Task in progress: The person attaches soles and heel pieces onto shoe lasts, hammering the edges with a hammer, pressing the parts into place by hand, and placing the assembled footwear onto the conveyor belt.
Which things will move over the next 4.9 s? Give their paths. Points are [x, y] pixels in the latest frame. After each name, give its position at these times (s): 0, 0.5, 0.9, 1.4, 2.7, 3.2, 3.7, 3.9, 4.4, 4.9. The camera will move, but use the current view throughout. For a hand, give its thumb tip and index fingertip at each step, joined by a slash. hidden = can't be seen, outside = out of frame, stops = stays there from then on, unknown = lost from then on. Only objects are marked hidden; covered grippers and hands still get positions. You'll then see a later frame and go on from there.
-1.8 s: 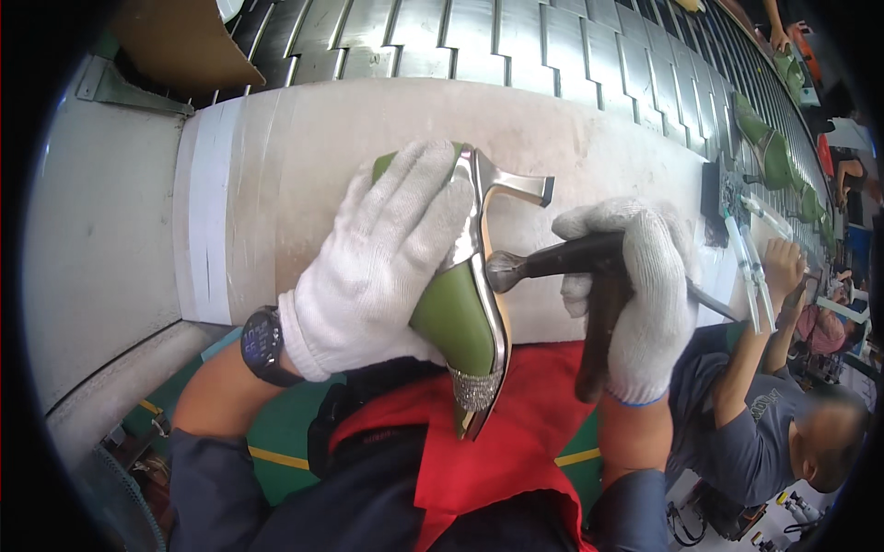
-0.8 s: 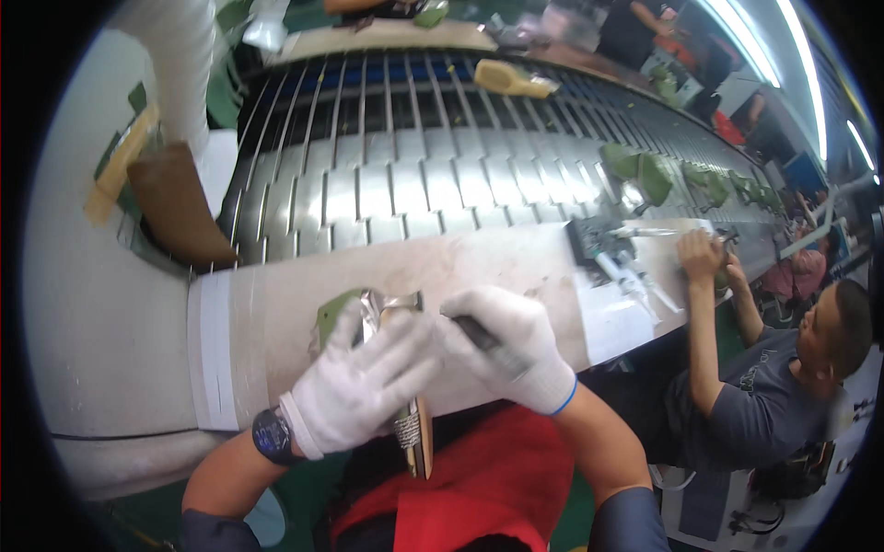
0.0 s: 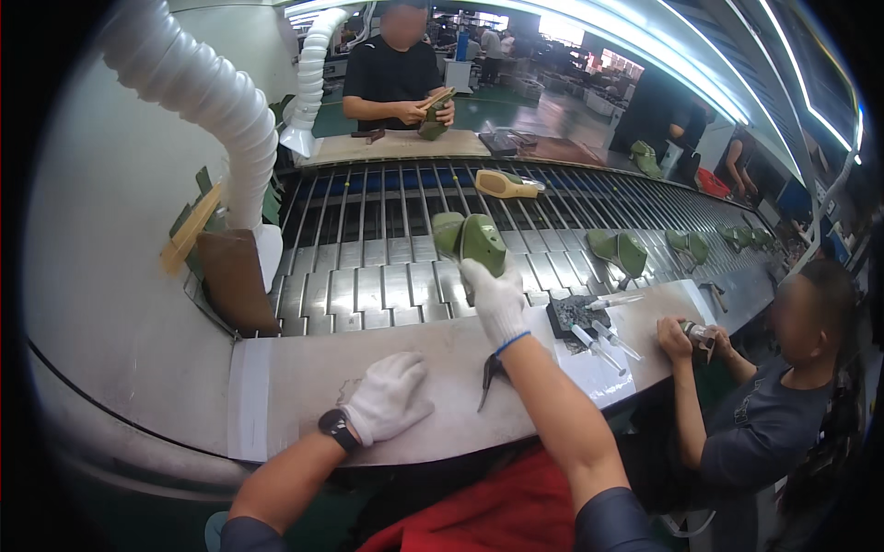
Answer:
green high-heeled shoe: [471, 244] [497, 265] stops
left hand: [428, 401]/[424, 361] [286, 304]/[275, 289] [287, 321]/[267, 304] [256, 324]/[240, 296] [286, 315]/[261, 288] [235, 278]/[213, 267] [246, 270]/[223, 261] [248, 269]/[225, 259] [250, 268]/[226, 258] [260, 266]/[235, 256]
right hand: [467, 259]/[479, 246] [480, 312]/[489, 299] [472, 318]/[474, 317] [464, 322]/[468, 323] [459, 327]/[462, 324] [460, 339]/[462, 331] [464, 328]/[467, 328] [462, 331]/[465, 330] [462, 328]/[463, 327] [455, 329]/[460, 327]

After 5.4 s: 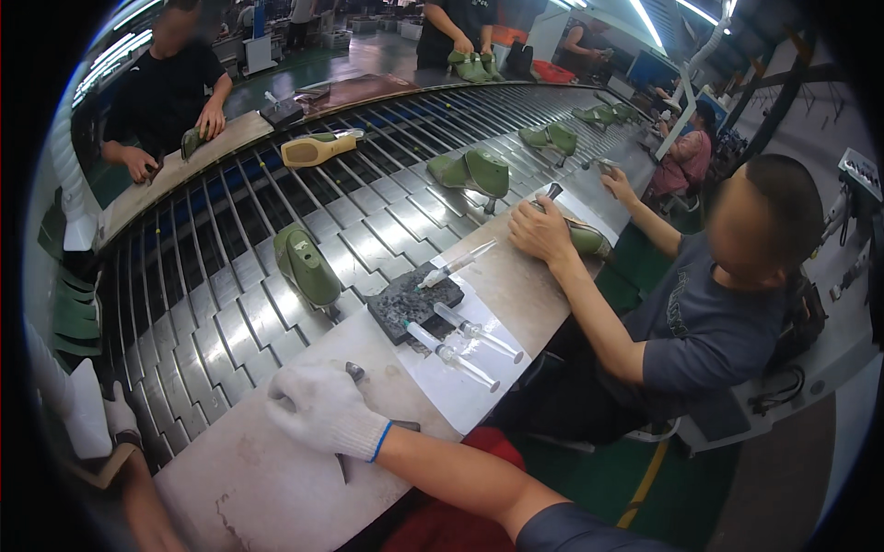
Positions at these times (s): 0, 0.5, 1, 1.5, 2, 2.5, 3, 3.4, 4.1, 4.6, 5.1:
black pointed sole: hidden [211, 386] [280, 376] [290, 397] [279, 390] [275, 452] [360, 429] [366, 428] [354, 445] outside outside
small black heel piece: hidden hidden [174, 506] hidden hidden hidden [168, 527] stops
leopard-print ankle boot: hidden hidden hidden [102, 310] [92, 298] [127, 302] [240, 550] outside hidden hidden hidden
left hand: [113, 376]/[95, 378] [195, 376]/[178, 357] [181, 507]/[153, 482] [169, 315]/[142, 301] [110, 318]/[81, 319] [149, 337]/[97, 332] outside outside [120, 486]/[71, 398] unknown
right hand: [277, 396]/[283, 391] [214, 381]/[218, 391] [292, 330]/[276, 335] [285, 381]/[266, 382] [273, 436]/[262, 403] [268, 445]/[250, 438] [348, 434]/[324, 399] [345, 421]/[323, 390] [336, 432]/[326, 406] outside outside

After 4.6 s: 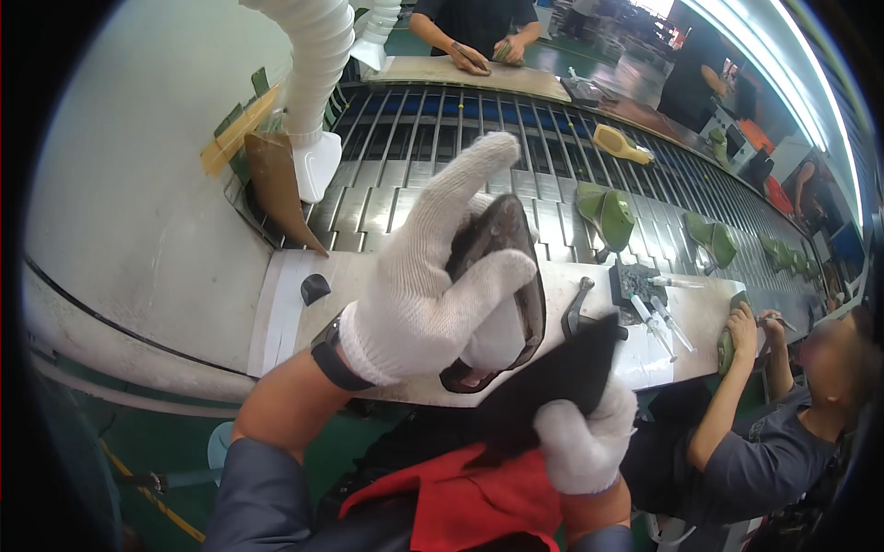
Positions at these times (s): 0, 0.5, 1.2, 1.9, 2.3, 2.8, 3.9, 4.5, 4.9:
black pointed sole: [555, 382] [496, 357] [493, 360] [536, 317] [546, 304] [547, 292] [359, 373] [420, 385] [421, 386]
leopard-print ankle boot: [495, 290] [338, 299] [369, 287] [446, 289] [445, 294] [434, 290] [336, 304] [401, 327] [408, 335]
left hand: [496, 241]/[498, 151] [525, 400]/[525, 273] [522, 407]/[532, 293] [509, 157]/[560, 191] [524, 142]/[567, 180] [548, 188]/[572, 175] [280, 286]/[351, 259] [388, 401]/[386, 364] [395, 396]/[388, 368]
right hand: [536, 398]/[523, 373] [481, 399]/[478, 392] [488, 401]/[479, 391] [544, 316]/[518, 300] [554, 291]/[538, 268] [562, 270]/[547, 249] [394, 384]/[394, 368] [445, 389]/[448, 377] [446, 380]/[445, 367]

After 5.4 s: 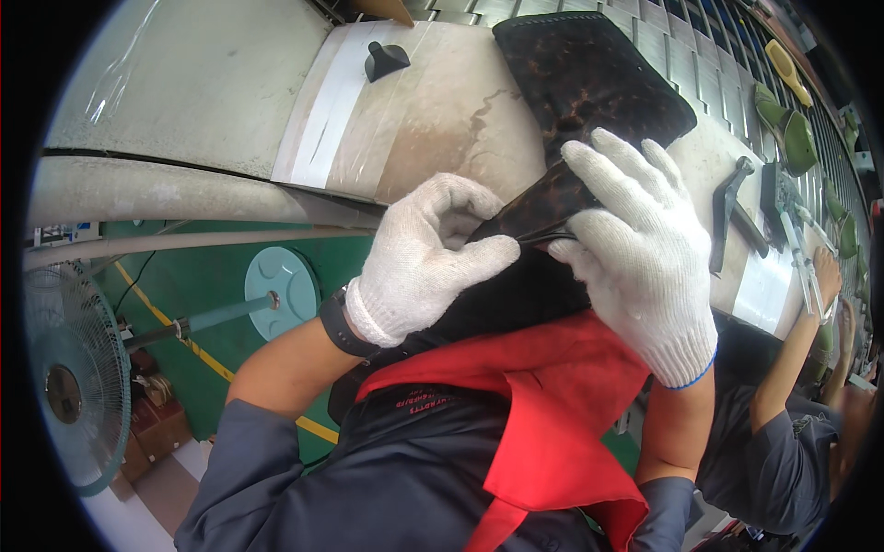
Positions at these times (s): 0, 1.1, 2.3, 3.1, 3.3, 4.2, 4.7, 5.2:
black pointed sole: [544, 237] [590, 215] [616, 206] [606, 246] [620, 252] [600, 200] [595, 219] [591, 179]
leopard-print ankle boot: [587, 117] [599, 114] [623, 107] [591, 121] [600, 129] [577, 91] [576, 85] [571, 74]
left hand: [505, 248]/[497, 205] [556, 215]/[513, 195] [598, 194]/[558, 165] [549, 274]/[506, 206] [547, 288]/[499, 216] [536, 229]/[479, 200] [544, 227]/[497, 202] [553, 190]/[510, 176]
right hand: [579, 248]/[593, 228] [603, 232]/[634, 210] [636, 208]/[652, 194] [590, 266]/[596, 236] [593, 263]/[597, 237] [602, 236]/[599, 200] [597, 221]/[596, 191] [625, 211]/[620, 160]

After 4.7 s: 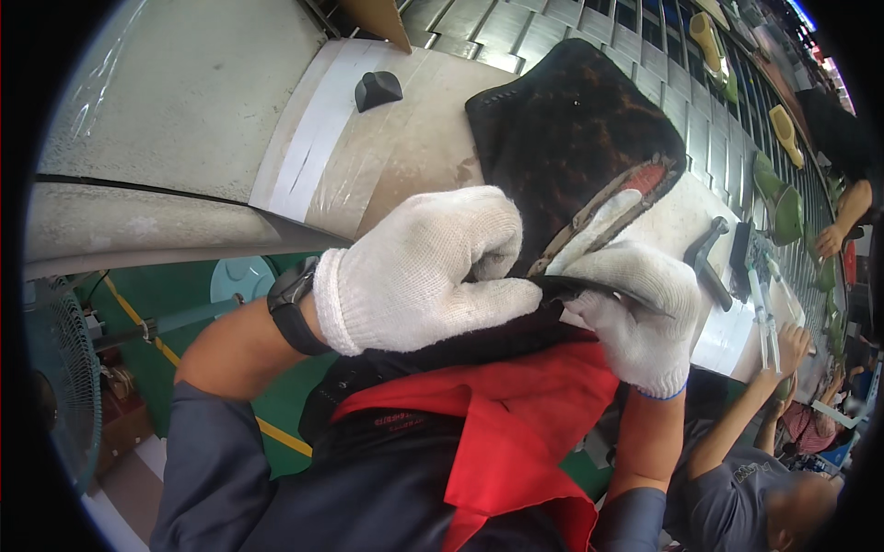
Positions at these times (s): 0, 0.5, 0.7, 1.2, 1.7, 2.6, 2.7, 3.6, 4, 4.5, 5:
black pointed sole: [566, 290] [568, 256] [574, 254] [577, 254] [579, 250] [600, 257] [593, 264] [606, 278] [594, 277] [561, 272] [549, 267]
leopard-print ankle boot: [569, 155] [566, 145] [567, 141] [574, 130] [577, 126] [559, 187] [558, 195] [560, 209] [557, 203] [542, 196] [543, 192]
left hand: [517, 294]/[474, 269] [529, 261]/[490, 245] [543, 261]/[503, 242] [564, 223]/[509, 229] [574, 209]/[503, 223] [520, 266]/[557, 125] [515, 277]/[547, 148] [505, 293]/[529, 169] [506, 295]/[538, 174] [517, 295]/[540, 178] [511, 298]/[553, 178]
right hand: [568, 287]/[571, 261] [596, 293]/[599, 236] [589, 247]/[603, 227] [598, 227]/[603, 230] [595, 222]/[599, 229] [603, 279]/[657, 209] [608, 282]/[651, 227] [658, 294]/[685, 232] [635, 278]/[656, 231] [600, 265]/[611, 253] [591, 256]/[611, 254]

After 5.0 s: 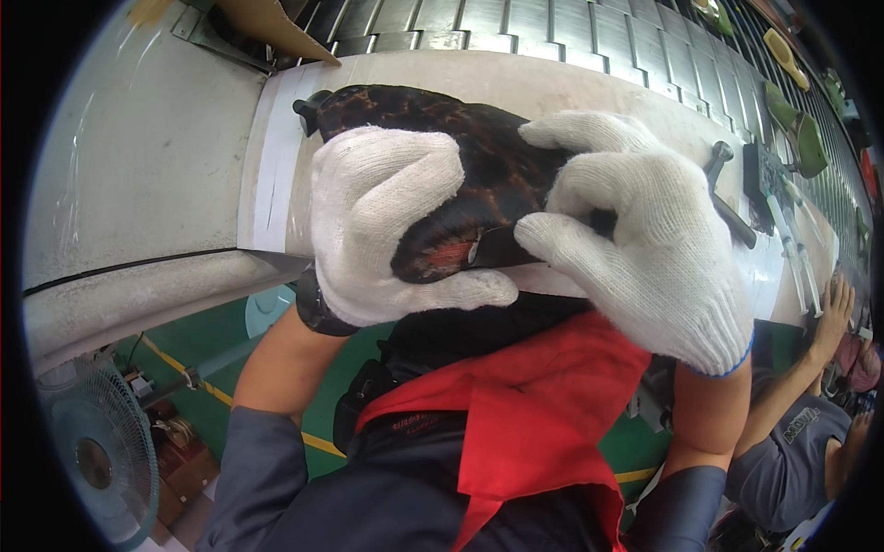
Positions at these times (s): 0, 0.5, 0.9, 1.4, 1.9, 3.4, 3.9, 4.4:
cobbler's hammer: [720, 197] [720, 197] [720, 197] [720, 197] [720, 197] [704, 207] [700, 245] [713, 315]
black pointed sole: [504, 248] [585, 265] [574, 256] [589, 259] [604, 262] [655, 216] [652, 212] [668, 204]
leopard-print ankle boot: [477, 168] [533, 197] [550, 209] [569, 210] [585, 219] [588, 198] [564, 189] [580, 182]
left hand: [484, 287]/[465, 152] [515, 309]/[514, 213] [544, 275]/[596, 143] [565, 232]/[614, 125] [608, 276]/[689, 183] [607, 228]/[670, 143] [630, 216]/[654, 123] [623, 243]/[656, 146]
right hand: [550, 225]/[577, 216] [632, 253]/[648, 236] [604, 244]/[618, 231] [599, 246]/[621, 242] [623, 252]/[630, 230] [717, 206]/[717, 172] [705, 244]/[705, 203] [669, 281]/[702, 246]

